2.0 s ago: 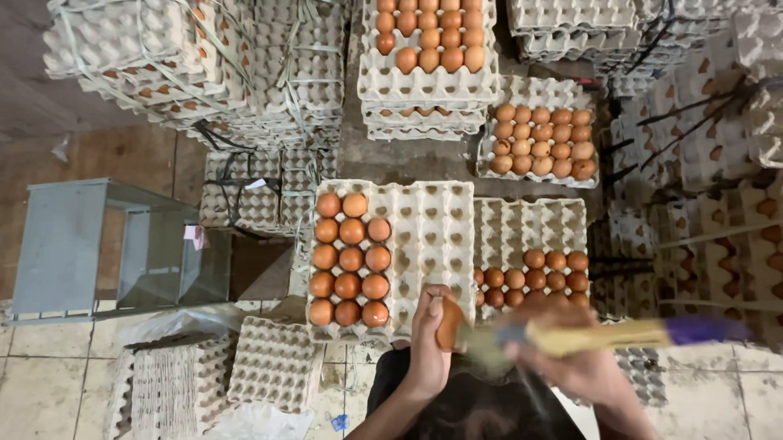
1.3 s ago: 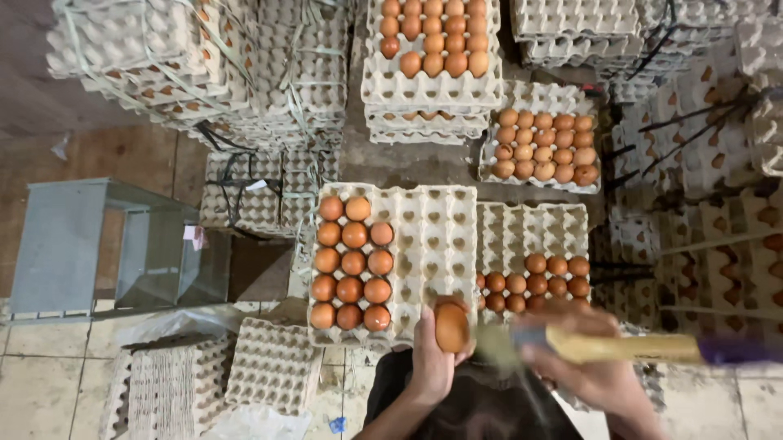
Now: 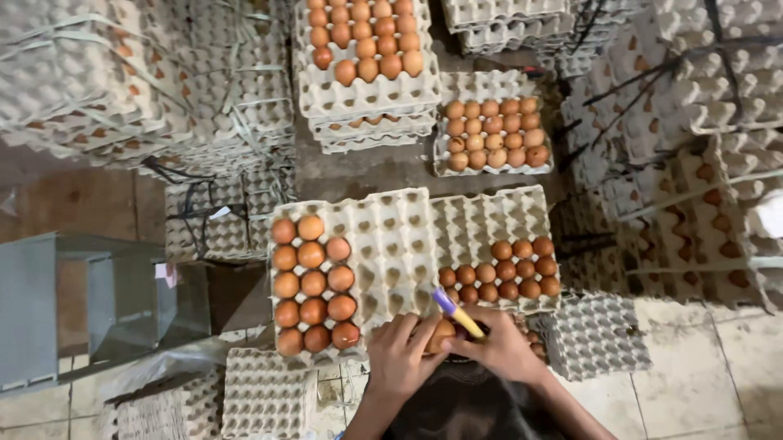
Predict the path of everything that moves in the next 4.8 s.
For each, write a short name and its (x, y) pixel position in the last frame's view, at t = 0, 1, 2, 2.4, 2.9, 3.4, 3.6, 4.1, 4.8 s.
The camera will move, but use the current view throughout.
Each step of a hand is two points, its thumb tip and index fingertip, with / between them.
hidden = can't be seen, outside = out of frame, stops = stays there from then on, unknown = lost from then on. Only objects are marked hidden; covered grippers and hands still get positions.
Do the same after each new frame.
paintbrush with yellow and purple handle: (462, 319) (482, 246) (509, 223) (512, 272) (509, 310) (511, 330) (513, 331) (514, 327) (515, 323)
brown egg: (440, 335) hidden (476, 257) stops
brown egg: (338, 248) (336, 246) (350, 276) (398, 293) (406, 319) (419, 324) (422, 323) (422, 324) (427, 328)
left hand: (450, 340)/(437, 315) (348, 257)/(327, 238) (347, 283)/(344, 264) (378, 288)/(404, 276) (426, 339)/(414, 294) (439, 336)/(427, 307) (439, 337)/(429, 306) (448, 337)/(433, 307) (447, 341)/(437, 313)
right hand: (442, 344)/(451, 334) (473, 249)/(486, 245) (501, 233)/(502, 220) (482, 273)/(477, 281) (457, 334)/(457, 316) (460, 347)/(457, 329) (456, 333)/(456, 321) (450, 345)/(447, 323) (471, 333)/(454, 323)

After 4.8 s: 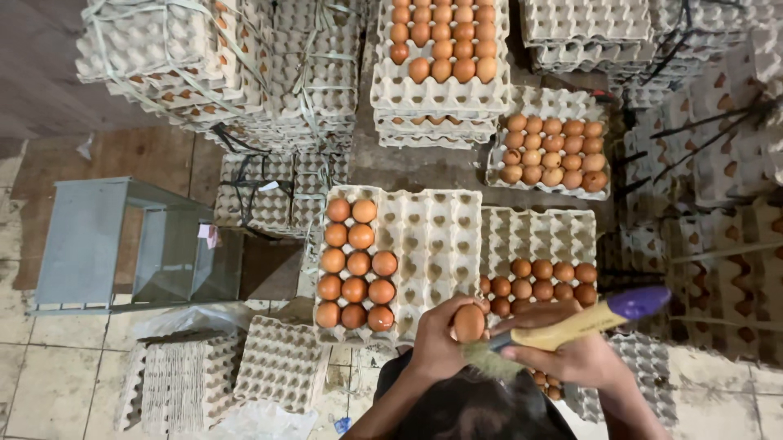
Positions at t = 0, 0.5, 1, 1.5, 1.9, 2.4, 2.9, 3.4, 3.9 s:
paintbrush with yellow and purple handle: (563, 331) (553, 328) (551, 319) (552, 325) (560, 334) (588, 304) (569, 345) (573, 326) (554, 369)
left hand: (488, 337)/(483, 309) (484, 338)/(471, 308) (490, 345)/(479, 306) (479, 340)/(468, 322) (489, 343)/(466, 318) (486, 330)/(467, 307) (472, 322)/(465, 318) (475, 331)/(479, 303) (455, 305)/(483, 317)
right hand: (515, 334)/(500, 321) (496, 344)/(495, 322) (501, 333)/(498, 317) (500, 340)/(498, 324) (508, 341)/(512, 335) (526, 307)/(532, 314) (502, 344)/(501, 339) (505, 321)/(501, 299) (501, 343)/(502, 328)

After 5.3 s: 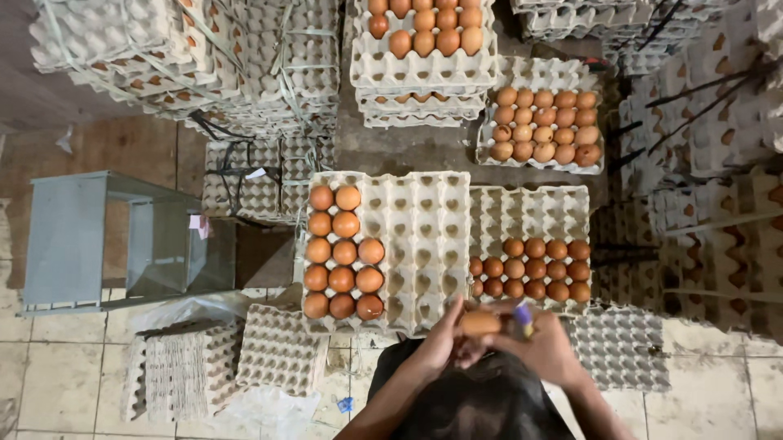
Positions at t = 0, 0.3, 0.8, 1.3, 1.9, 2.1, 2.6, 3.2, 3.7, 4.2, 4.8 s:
paintbrush with yellow and purple handle: (525, 325) (525, 240) (494, 240) (500, 237) (598, 279) (600, 300) (575, 323) (553, 317) (558, 333) (592, 308) (613, 328)
brown egg: (478, 324) (510, 251) hidden hidden (487, 247) stops
brown egg: (369, 251) (369, 251) (372, 246) (372, 249) (446, 293) (448, 303) (458, 324) (451, 318) (450, 324) (458, 327) (437, 323)
left hand: (461, 294)/(488, 324) (403, 265)/(384, 241) (384, 254)/(367, 233) (386, 256)/(367, 239) (459, 307)/(457, 283) (466, 320)/(463, 292) (477, 349)/(473, 306) (472, 337)/(464, 302) (470, 332)/(462, 300) (479, 340)/(468, 306) (465, 335)/(456, 308)
right hand: (488, 335)/(489, 305) (506, 258)/(520, 253) (506, 252)/(501, 233) (511, 247)/(504, 234) (563, 275)/(564, 268) (533, 317)/(530, 292) (504, 342)/(499, 320) (499, 321)/(503, 304) (490, 330)/(493, 306) (518, 298)/(523, 280) (526, 320)/(528, 293)

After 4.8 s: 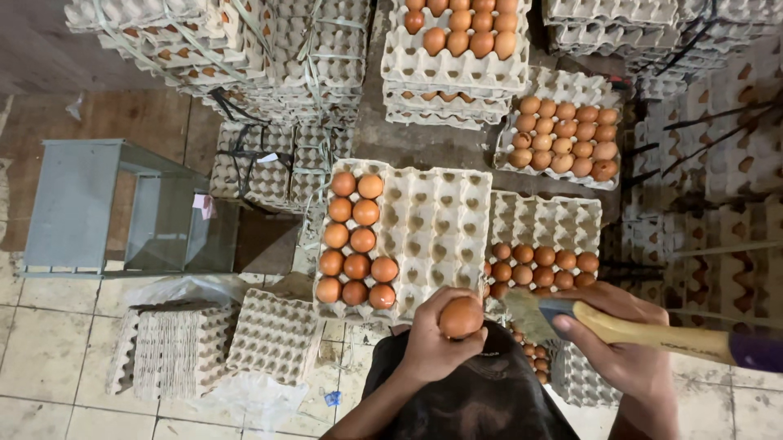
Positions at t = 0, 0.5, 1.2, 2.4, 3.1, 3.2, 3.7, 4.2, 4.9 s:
paintbrush with yellow and purple handle: (642, 334) (598, 356) (575, 317) (586, 316) (586, 323) (574, 298) (566, 283) (615, 315) (601, 330)
brown egg: (460, 317) (474, 328) (476, 323) (472, 322) (483, 329) (484, 334) (475, 328) (477, 335) (446, 313)
left hand: (487, 330)/(480, 303) (490, 346)/(480, 307) (500, 331)/(487, 299) (477, 326)/(479, 298) (480, 330)/(481, 301) (484, 328)/(480, 299) (482, 339)/(475, 299) (506, 369)/(472, 317) (448, 314)/(464, 302)
right hand: (553, 319)/(556, 294) (521, 339)/(529, 350) (524, 317)/(525, 324) (520, 331)/(516, 320) (521, 332)/(521, 328) (522, 323)/(519, 312) (522, 288)/(526, 290) (543, 323)/(547, 318) (520, 332)/(519, 316)

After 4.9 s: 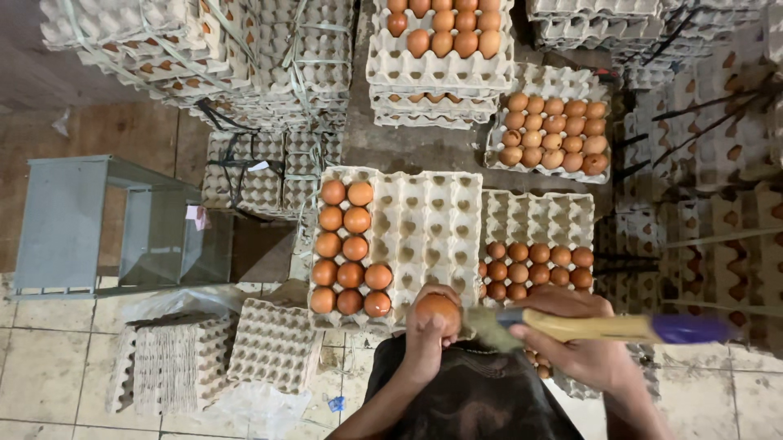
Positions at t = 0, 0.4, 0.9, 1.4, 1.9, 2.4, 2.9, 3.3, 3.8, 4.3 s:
paintbrush with yellow and purple handle: (591, 329) (606, 331) (552, 344) (572, 355) (561, 359) (596, 320) (536, 316) (536, 250) (491, 238) (487, 238)
brown egg: (437, 317) (436, 313) (444, 310) (456, 318) (452, 315) (474, 301) (502, 298) (511, 250) hidden hidden
left hand: (438, 319)/(455, 305) (429, 294)/(452, 291) (443, 302)/(449, 291) (444, 302)/(462, 292) (425, 300)/(459, 290) (462, 287)/(475, 287) (487, 281)/(495, 291) (446, 290)/(434, 277) (391, 279)/(369, 261) (389, 282)/(370, 266)
right hand: (511, 334)/(509, 317) (512, 333)/(514, 306) (493, 351)/(489, 334) (497, 359)/(493, 335) (500, 363)/(496, 339) (543, 313)/(535, 280) (497, 319)/(508, 279) (507, 259)/(525, 249) (479, 245)/(493, 247) (482, 250)/(491, 250)

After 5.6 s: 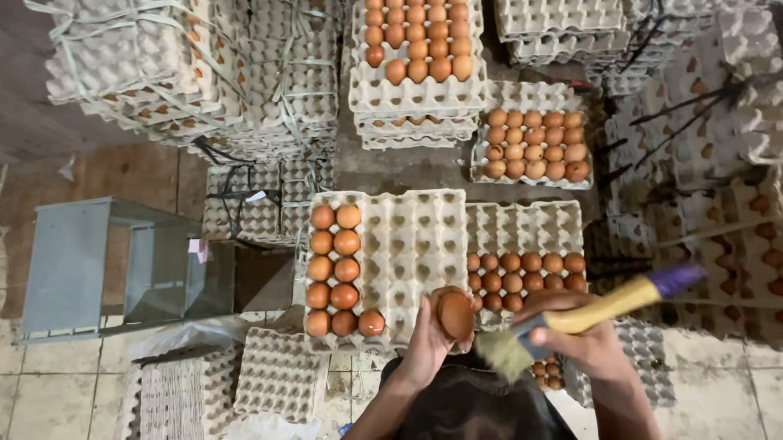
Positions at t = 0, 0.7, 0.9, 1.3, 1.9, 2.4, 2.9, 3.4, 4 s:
paintbrush with yellow and purple handle: (585, 318) (584, 335) (589, 343) (560, 334) (589, 342) (589, 355) (571, 371) (567, 371) (583, 378)
left hand: (423, 298)/(459, 294) (443, 308)/(460, 296) (446, 297)/(464, 290) (444, 297)/(448, 299) (449, 306)/(453, 303) (443, 302)/(443, 302) (429, 299)/(459, 301) (439, 304)/(458, 315) (439, 308)/(470, 317)
right hand: (532, 332)/(519, 314) (505, 328)/(499, 315) (504, 323)/(508, 308) (501, 328)/(503, 313) (509, 329)/(511, 309) (506, 339)/(512, 309) (495, 359)/(493, 333) (489, 363)/(490, 337) (494, 376)/(494, 349)

